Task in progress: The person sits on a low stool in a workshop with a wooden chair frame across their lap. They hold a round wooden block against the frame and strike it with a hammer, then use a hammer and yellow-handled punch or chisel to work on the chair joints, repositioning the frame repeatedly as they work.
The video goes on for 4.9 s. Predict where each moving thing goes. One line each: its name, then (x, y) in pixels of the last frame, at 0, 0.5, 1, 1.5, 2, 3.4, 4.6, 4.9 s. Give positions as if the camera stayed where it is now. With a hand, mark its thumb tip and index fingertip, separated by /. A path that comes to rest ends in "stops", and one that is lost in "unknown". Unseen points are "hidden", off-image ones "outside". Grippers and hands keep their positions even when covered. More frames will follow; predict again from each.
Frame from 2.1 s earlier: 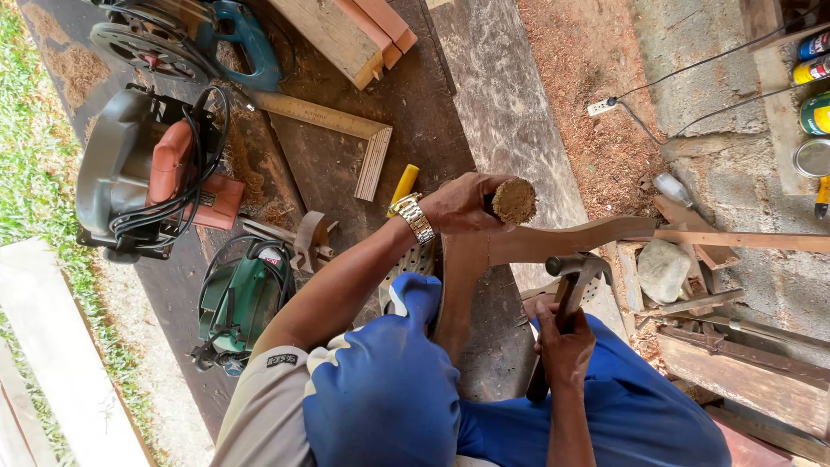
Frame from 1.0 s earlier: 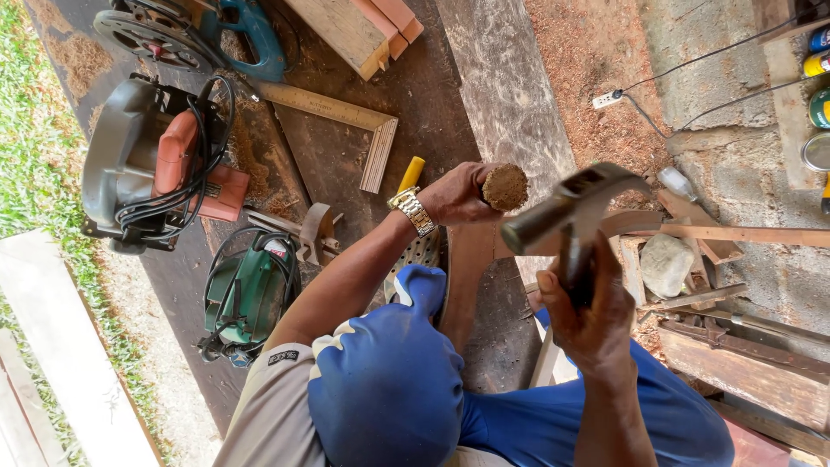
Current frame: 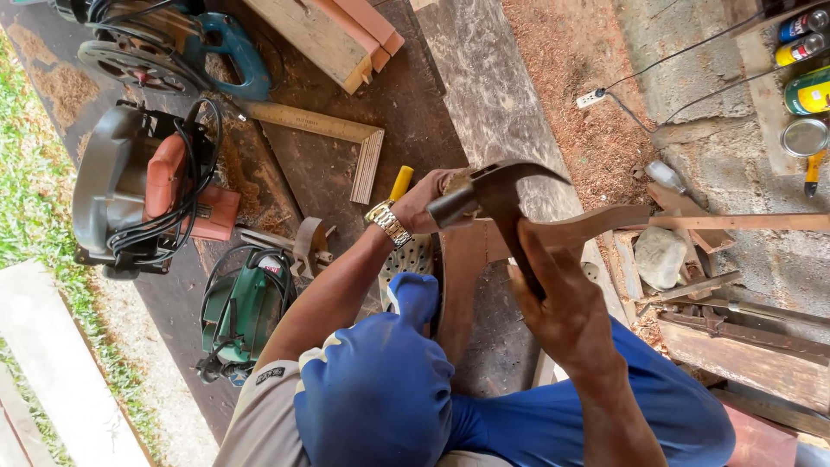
claw hammer: (506, 218) (497, 220) (528, 244) (593, 280) (519, 235) (574, 248) (539, 240) (480, 225)
wide chisel with round wooden handle: (454, 184) (450, 182) (464, 196) (463, 195) (454, 173) (430, 197) (433, 208) (426, 200)
left hand: (475, 226)/(485, 192) (475, 226)/(487, 190) (474, 226)/(476, 200) (474, 225)/(478, 202) (470, 207)/(480, 174) (467, 199)/(453, 191) (468, 209)/(456, 200) (465, 216)/(453, 199)
right hand: (513, 274)/(528, 223) (504, 270)/(506, 216) (523, 274)/(536, 241) (557, 298)/(629, 272) (517, 280)/(537, 235) (543, 292)/(593, 249) (526, 283)/(560, 235) (503, 268)/(499, 220)

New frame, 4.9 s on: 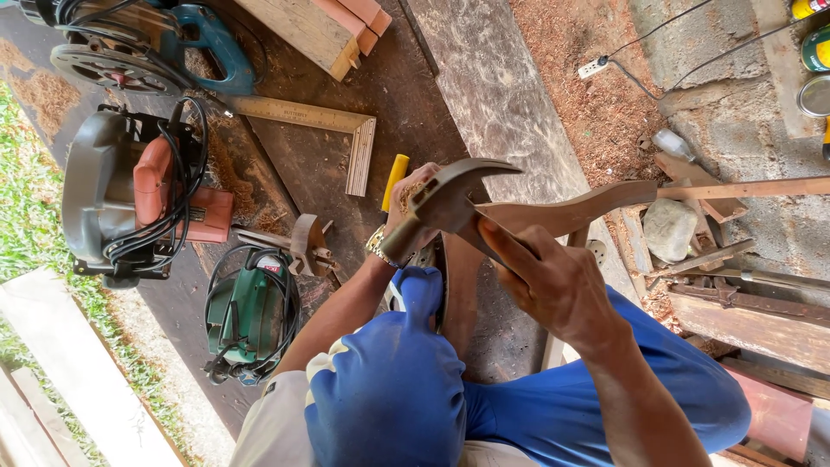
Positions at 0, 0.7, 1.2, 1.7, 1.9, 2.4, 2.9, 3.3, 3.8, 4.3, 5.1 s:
claw hammer: (469, 223) (473, 213) (480, 213) (481, 217) (480, 216) (511, 219) (508, 224) (475, 209) (476, 213) (493, 224) (576, 261)
wide chisel with round wooden handle: (415, 197) hidden hidden hidden hidden (408, 188) (419, 193) (420, 189) (421, 185) (422, 180) (422, 99)
left hand: (457, 211)/(443, 195) (470, 209)/(462, 171) (474, 208)/(466, 173) (474, 201)/(462, 185) (467, 217)/(460, 188) (445, 189)/(432, 184) (426, 175)/(432, 178) (470, 204)/(463, 189) (474, 208)/(468, 180) (459, 199)/(452, 187) (421, 125)/(421, 75)
right hand: (497, 266)/(488, 218) (505, 263)/(482, 209) (503, 263)/(489, 206) (508, 270)/(497, 220) (502, 268)/(491, 213) (520, 269)/(532, 217) (515, 271)/(532, 214) (497, 256)/(484, 201) (502, 266)/(487, 208) (507, 271)/(513, 216) (549, 286)/(582, 261)

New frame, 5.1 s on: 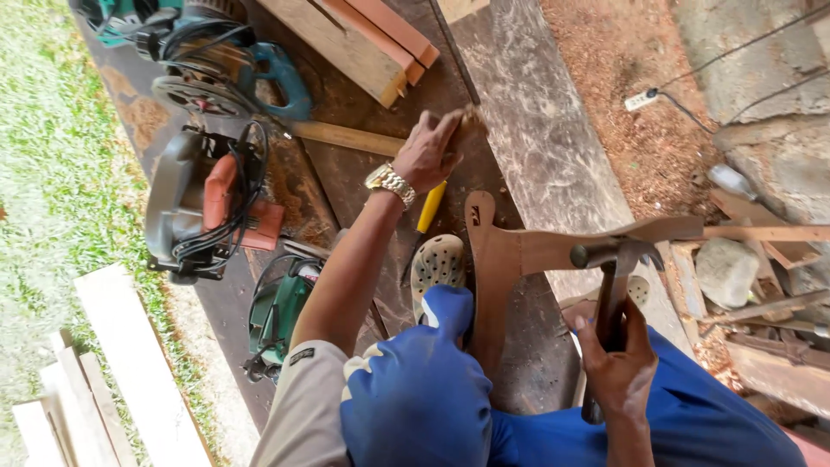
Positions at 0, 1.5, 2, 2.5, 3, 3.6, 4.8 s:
claw hammer: (612, 296) (600, 410) (568, 398) (550, 390) (549, 354) (549, 351) (557, 357)
wide chisel with round wooden handle: (464, 127) (396, 182) stops
narrow yellow-handled chisel: (431, 208) (505, 325) (501, 305) (495, 307) (497, 316) (505, 319) (492, 319)
left hand: (461, 151)/(465, 104) (504, 341)/(503, 330) (511, 321)/(501, 303) (504, 321)/(503, 306) (493, 324)/(503, 316) (505, 314)/(508, 308) (486, 320)/(489, 317)
right hand: (582, 319)/(618, 297) (569, 371)/(593, 394) (541, 358)/(572, 378) (541, 348)/(561, 361) (560, 355)/(567, 350) (561, 353)/(568, 349) (571, 355)/(578, 353)

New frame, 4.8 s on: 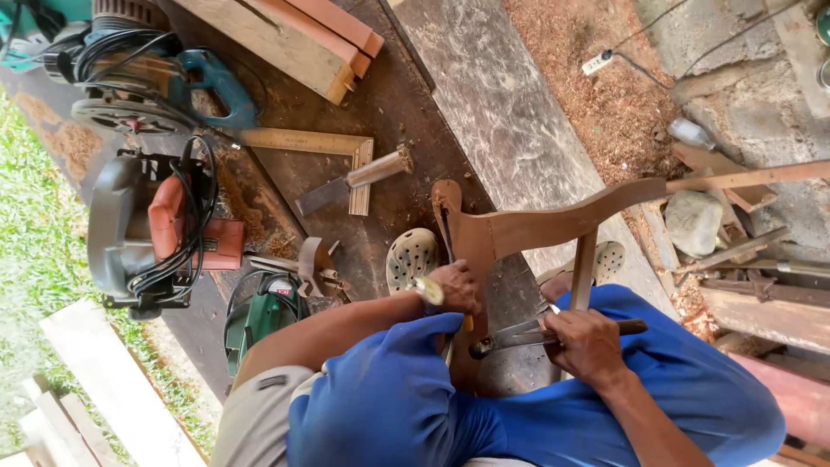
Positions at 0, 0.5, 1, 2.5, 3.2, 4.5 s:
claw hammer: (534, 336) (558, 334) (576, 379) (525, 336) (595, 312) (619, 335)
narrow yellow-handled chisel: (464, 309) (484, 306) (492, 295) (474, 308) (487, 320) (421, 151)
left hand: (465, 308)/(467, 305) (481, 313)/(501, 296) (488, 304)/(501, 281) (479, 298)/(484, 294) (487, 317)/(499, 313) (460, 152)/(445, 158)
right hand: (547, 332)/(553, 329) (557, 326)/(572, 327) (547, 327)/(574, 342) (539, 336)/(549, 334) (563, 314)/(569, 318) (585, 327)/(592, 304)

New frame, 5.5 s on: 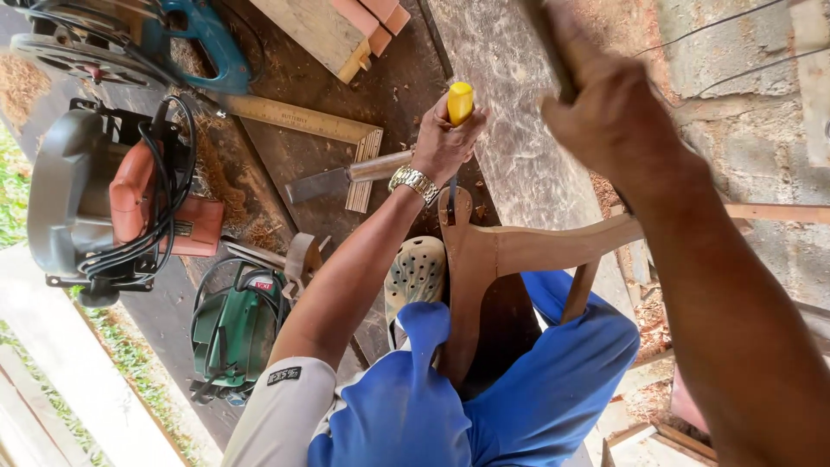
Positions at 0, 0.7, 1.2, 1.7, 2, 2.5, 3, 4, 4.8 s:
claw hammer: (547, 45) (495, 96) (486, 110) (646, 194) (661, 263) (648, 282) (626, 284) (529, 276) (513, 275)
narrow yellow-handled chisel: (459, 108) (449, 112) (450, 122) (456, 198) (456, 212) (461, 212) (464, 216) (461, 237) (461, 244)
left hand: (486, 109)/(473, 115) (479, 109)/(472, 115) (481, 129)/(473, 127) (495, 203)/(467, 209) (499, 212)/(476, 222) (502, 213)/(478, 221) (504, 216)/(479, 223) (500, 230)/(494, 221) (503, 231)/(487, 232)
right hand: (546, 101)/(556, 3) (540, 130)/(498, 73) (539, 159)/(504, 99) (592, 249)/(640, 251) (601, 297)/(645, 303) (593, 309)/(629, 309) (581, 316)/(620, 315) (546, 347)/(575, 274) (543, 327)/(570, 276)

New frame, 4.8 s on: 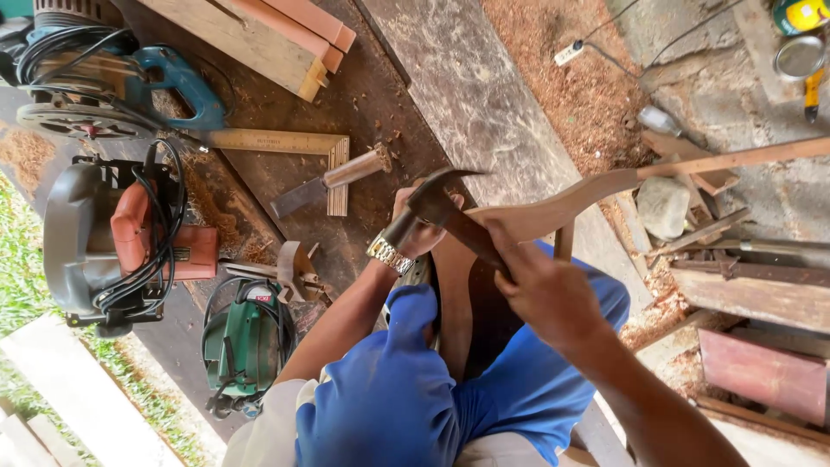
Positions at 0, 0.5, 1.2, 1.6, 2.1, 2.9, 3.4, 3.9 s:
claw hammer: (467, 228) (459, 226) (544, 249) (567, 254) (558, 257) (483, 232) (441, 236) (447, 250)
narrow yellow-handled chisel: (426, 218) (426, 221) (454, 290) (451, 274) (387, 194) (412, 205) hidden hidden
left hand: (461, 199)/(448, 203) (457, 202)/(447, 202) (472, 289)/(456, 280) (467, 271)/(472, 261) (423, 177)/(407, 194) (447, 208)/(430, 205) (446, 202)/(442, 197) (451, 202)/(440, 205)
right hand: (503, 275)/(515, 218) (497, 269)/(498, 215) (533, 293)/(557, 281) (542, 292)/(572, 290) (532, 289)/(557, 291) (499, 273)/(518, 236) (491, 285)/(479, 214) (492, 298)/(485, 224)

